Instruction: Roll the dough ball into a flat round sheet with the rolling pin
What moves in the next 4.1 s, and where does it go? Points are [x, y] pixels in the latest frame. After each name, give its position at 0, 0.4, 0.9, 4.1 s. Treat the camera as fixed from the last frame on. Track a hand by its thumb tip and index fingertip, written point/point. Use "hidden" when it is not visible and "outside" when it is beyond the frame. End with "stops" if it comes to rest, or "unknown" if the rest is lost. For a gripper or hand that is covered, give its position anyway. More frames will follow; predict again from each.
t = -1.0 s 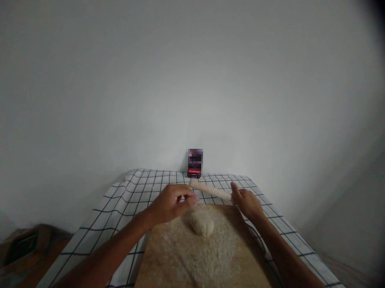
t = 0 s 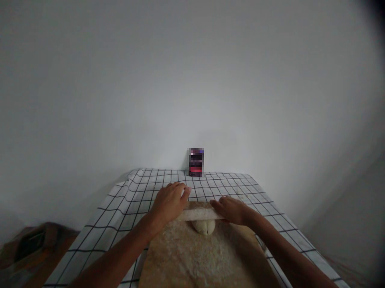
wooden rolling pin: [203, 214] [204, 222] [205, 219] [225, 243]
left hand: [189, 189]/[188, 194] [191, 199]/[192, 204] [189, 197]/[189, 205] [192, 216]/[199, 192]

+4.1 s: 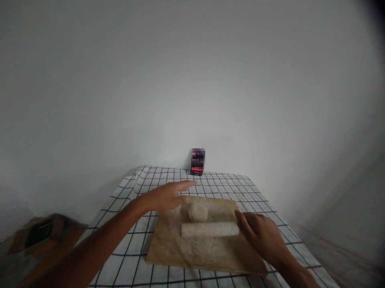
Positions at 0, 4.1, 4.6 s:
wooden rolling pin: [220, 230] [201, 215] [200, 221]
right hand: [233, 211]/[242, 235] [215, 205]/[214, 212] [215, 214]/[209, 209]

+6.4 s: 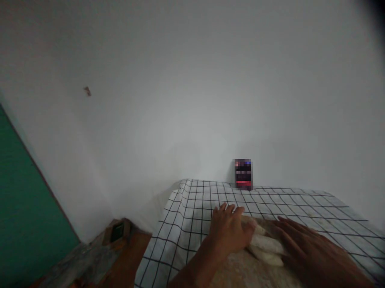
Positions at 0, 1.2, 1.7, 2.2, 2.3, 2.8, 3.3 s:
wooden rolling pin: [268, 245] [260, 231] [261, 238] [267, 255] [267, 256] [267, 249] [271, 260]
pale dough ball: [265, 245] [257, 242] [259, 244] [261, 244] [260, 242] [261, 244] [261, 241]
left hand: [253, 224]/[244, 210] [244, 207]/[240, 207] [243, 219]/[241, 210] [246, 232]/[245, 219] [247, 233]/[246, 219] [246, 227]/[242, 214] [249, 238]/[246, 220]
right hand: [283, 250]/[266, 232] [274, 217]/[272, 224] [274, 222]/[271, 228] [281, 245]/[276, 245] [283, 247]/[276, 244] [281, 240]/[275, 241] [286, 255]/[275, 245]

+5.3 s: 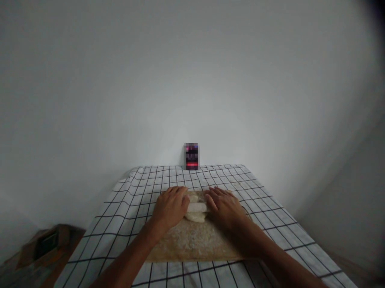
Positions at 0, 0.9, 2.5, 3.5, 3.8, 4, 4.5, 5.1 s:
wooden rolling pin: [199, 207] [195, 197] [192, 193] [192, 216] [192, 200] [190, 195] [192, 204] [192, 204]
pale dough ball: [196, 211] [194, 207] [192, 201] [189, 210] [191, 208] [191, 201] [190, 209] [191, 210]
left hand: [185, 196]/[188, 191] [180, 184]/[181, 180] [179, 179]/[180, 181] [178, 205]/[182, 194] [180, 190]/[182, 185] [179, 181]/[178, 179] [180, 193]/[182, 188] [181, 194]/[183, 187]
right hand: [207, 197]/[205, 197] [200, 183]/[202, 189] [197, 178]/[201, 180] [202, 213]/[199, 201] [198, 184]/[197, 184] [195, 176]/[196, 179] [198, 195]/[196, 192] [197, 192]/[195, 185]

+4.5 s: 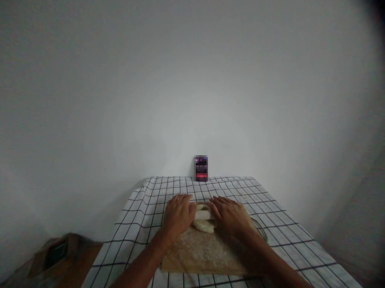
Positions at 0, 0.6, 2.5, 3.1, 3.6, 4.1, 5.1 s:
wooden rolling pin: [205, 215] [205, 216] [235, 208] [238, 208] [239, 205] [236, 207] [209, 210]
pale dough ball: [203, 220] [204, 222] [205, 219] [213, 225] [216, 228] [210, 229] [210, 223]
left hand: [193, 204]/[194, 199] [194, 205]/[195, 198] [202, 218]/[196, 219] [215, 209]/[214, 204] [222, 224]/[231, 220] [202, 202]/[208, 195] [199, 191]/[195, 196]
right hand: [211, 206]/[208, 203] [210, 203]/[207, 196] [244, 224]/[239, 225] [247, 224]/[240, 227] [248, 225]/[242, 229] [245, 224]/[241, 232] [213, 194]/[213, 197]

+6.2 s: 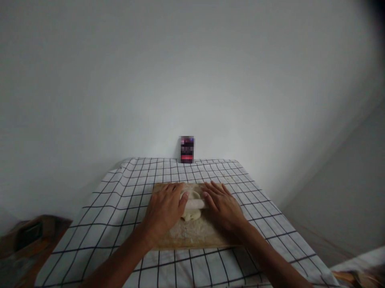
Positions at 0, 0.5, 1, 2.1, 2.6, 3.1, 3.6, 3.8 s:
wooden rolling pin: [195, 204] [192, 192] [195, 210] [197, 223] [192, 207] [194, 214] stops
left hand: [185, 192]/[184, 187] [182, 178]/[179, 179] [184, 199]/[185, 189] [184, 227]/[189, 206] [181, 195]/[181, 187] [183, 207]/[183, 193] stops
right hand: [205, 194]/[200, 189] [197, 176]/[195, 181] [205, 209]/[203, 199] [207, 215]/[201, 206] [199, 187]/[196, 190] [203, 196]/[198, 191] [203, 197]/[199, 192] [204, 197]/[200, 194]

